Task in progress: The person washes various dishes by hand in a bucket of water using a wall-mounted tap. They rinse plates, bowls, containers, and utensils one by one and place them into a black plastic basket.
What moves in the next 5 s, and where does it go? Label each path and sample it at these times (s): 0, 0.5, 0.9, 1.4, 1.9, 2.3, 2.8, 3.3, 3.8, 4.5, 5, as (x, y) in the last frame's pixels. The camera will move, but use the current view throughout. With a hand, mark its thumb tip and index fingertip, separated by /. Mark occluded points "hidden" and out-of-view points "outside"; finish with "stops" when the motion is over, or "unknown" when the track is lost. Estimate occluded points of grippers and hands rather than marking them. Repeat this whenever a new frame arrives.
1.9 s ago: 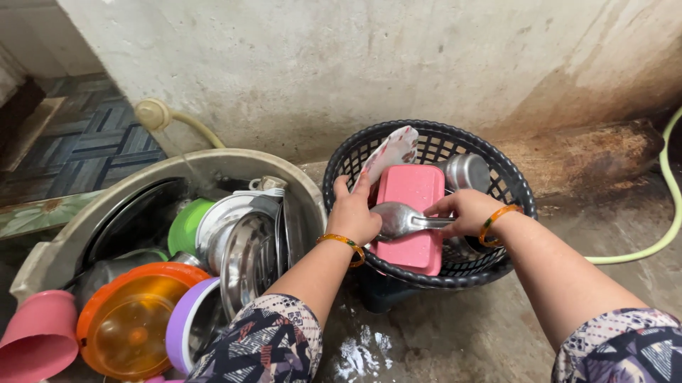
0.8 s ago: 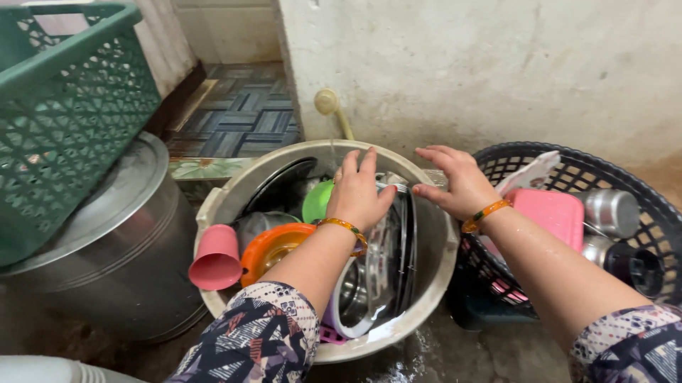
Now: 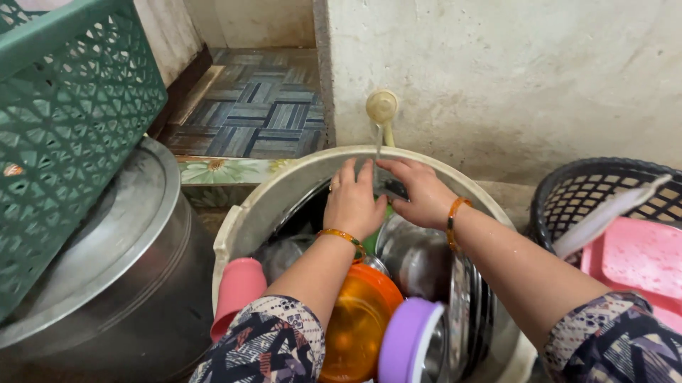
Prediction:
round steel plate: hidden hidden hidden hidden (380, 178) (379, 177) (389, 183) (375, 179) (422, 174) (448, 185) (374, 175)
left hand: (383, 198)/(367, 160) (366, 192)/(362, 171) (372, 197)/(363, 190) (362, 186)/(363, 167) (352, 185)/(339, 163) (323, 172)/(322, 162) (335, 182)/(328, 171) (328, 193)/(320, 179) (348, 178)/(356, 185) (350, 175)/(354, 186) (319, 180)/(323, 176)
right hand: (392, 201)/(378, 161) (388, 178)/(382, 167) (379, 206)/(387, 194) (392, 194)/(382, 189) (419, 179)/(415, 179) (431, 194)/(439, 197) (457, 187)/(451, 176) (426, 196)/(424, 185) (468, 176)/(480, 159) (500, 176)/(505, 178) (422, 180)/(419, 178)

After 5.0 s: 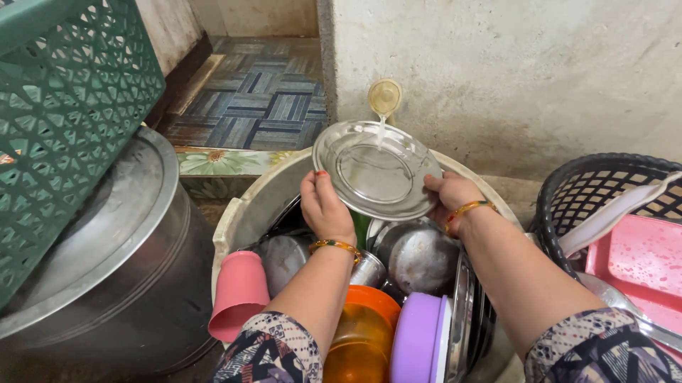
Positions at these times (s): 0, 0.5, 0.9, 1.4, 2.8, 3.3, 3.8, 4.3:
round steel plate: (377, 170) (405, 173) (449, 169) (434, 163) (375, 190) (415, 206) (490, 224) (578, 236)
left hand: (321, 175)/(324, 171) (366, 193)/(340, 173) (404, 199)/(388, 191) (374, 180)/(377, 182) (309, 190)/(307, 183) (341, 202)/(353, 195) (422, 199)/(415, 203) (502, 207)/(493, 215)
right hand: (426, 176)/(423, 174) (460, 174)/(476, 157) (528, 137)/(507, 138) (514, 144)/(494, 147) (438, 184)/(432, 178) (491, 190)/(486, 178) (589, 204)/(573, 200) outside

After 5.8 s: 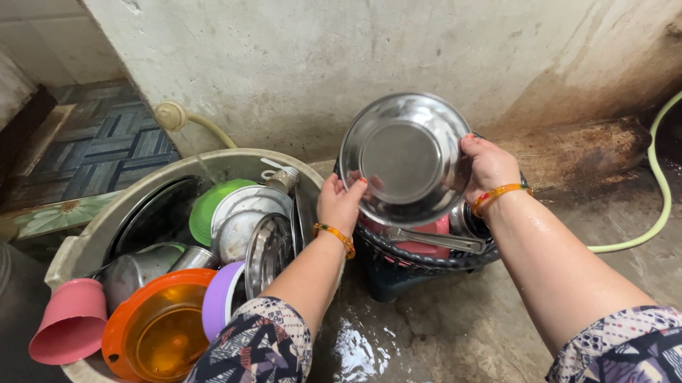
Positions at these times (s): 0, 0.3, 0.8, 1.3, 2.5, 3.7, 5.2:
round steel plate: (405, 160) (404, 129) (389, 144) (367, 166) stops
green plastic bowl: (218, 209) (218, 209) (218, 209) (218, 209) (218, 209) (218, 209) (210, 181)
left hand: (362, 179)/(338, 171) (358, 180)/(333, 171) (367, 175)/(352, 158) (363, 177)/(347, 154) (230, 172)/(200, 137) (220, 202)/(195, 180) (226, 210)/(217, 203)
right hand: (467, 140)/(460, 139) (448, 122)/(445, 118) (395, 119)/(398, 116) (386, 130)/(393, 119) (286, 171)/(283, 128) (257, 189)/(271, 159) (251, 152)/(258, 162)

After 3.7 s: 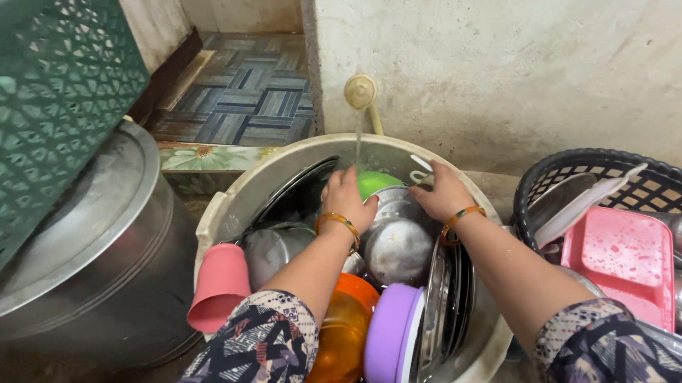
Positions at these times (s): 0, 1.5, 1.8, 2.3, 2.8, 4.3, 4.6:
green plastic bowl: (376, 187) (396, 179) (383, 157) (360, 161) (389, 159) (334, 148) (364, 157)
left hand: (376, 197)/(353, 164) (405, 218)/(396, 206) (383, 194)/(346, 152) (317, 173)/(307, 160) (321, 167)/(326, 164) (311, 175)/(313, 173) (336, 178)/(340, 173)
right hand: (411, 190)/(433, 158) (437, 152)/(428, 162) (419, 160)/(417, 151) (407, 163)/(404, 149) (412, 189)/(417, 177) (397, 178)/(399, 163) (407, 178)/(412, 155)

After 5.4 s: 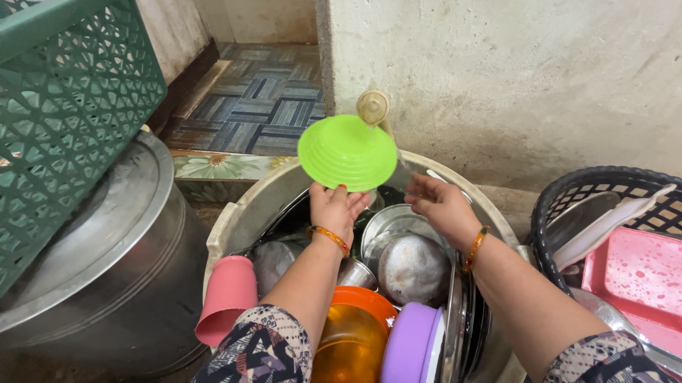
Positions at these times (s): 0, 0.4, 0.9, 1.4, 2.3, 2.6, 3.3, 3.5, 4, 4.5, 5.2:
green plastic bowl: (347, 153) (376, 179) (407, 168) (385, 175) (420, 176) (418, 189) (389, 216) (409, 232) (499, 248) (638, 258) outside
left hand: (343, 183)/(337, 175) (337, 183)/(350, 180) (350, 184)/(354, 186) (354, 191)/(357, 177) (371, 176)/(343, 186) (392, 190)/(379, 191) (375, 209)/(345, 213) (390, 216)/(362, 222) (455, 217)/(431, 216) (553, 224)/(501, 228) outside/(667, 222)
right hand: (418, 203)/(414, 177) (416, 199)/(415, 147) (449, 169)/(457, 159) (433, 204)/(413, 164) (459, 179)/(448, 177) (468, 182)/(460, 170) (447, 225)/(440, 190) (450, 247)/(459, 194) (490, 292)/(526, 184) (597, 287)/(641, 191) outside

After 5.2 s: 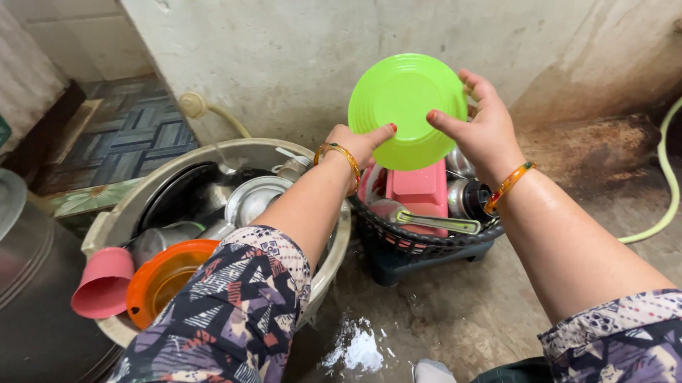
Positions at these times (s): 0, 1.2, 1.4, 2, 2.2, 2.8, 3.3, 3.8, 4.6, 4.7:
green plastic bowl: (408, 112) (397, 96) (418, 77) (474, 98) (475, 107) (406, 143) stops
left hand: (393, 129)/(376, 136) (364, 144)/(338, 136) (373, 144)/(351, 129) (443, 118)/(439, 86) (449, 130)/(444, 94) (431, 135)/(426, 100) (412, 122)/(403, 87) (372, 121)/(356, 81) (236, 148)/(206, 109) (224, 150)/(193, 114)
right hand: (430, 115)/(459, 71) (433, 90)/(422, 86) (460, 74)/(450, 70) (525, 110)/(522, 110) (517, 117)/(511, 116) (485, 118)/(485, 120) (436, 126)/(459, 95) (397, 123)/(415, 88) (270, 144)/(277, 101) (253, 149)/(258, 104)

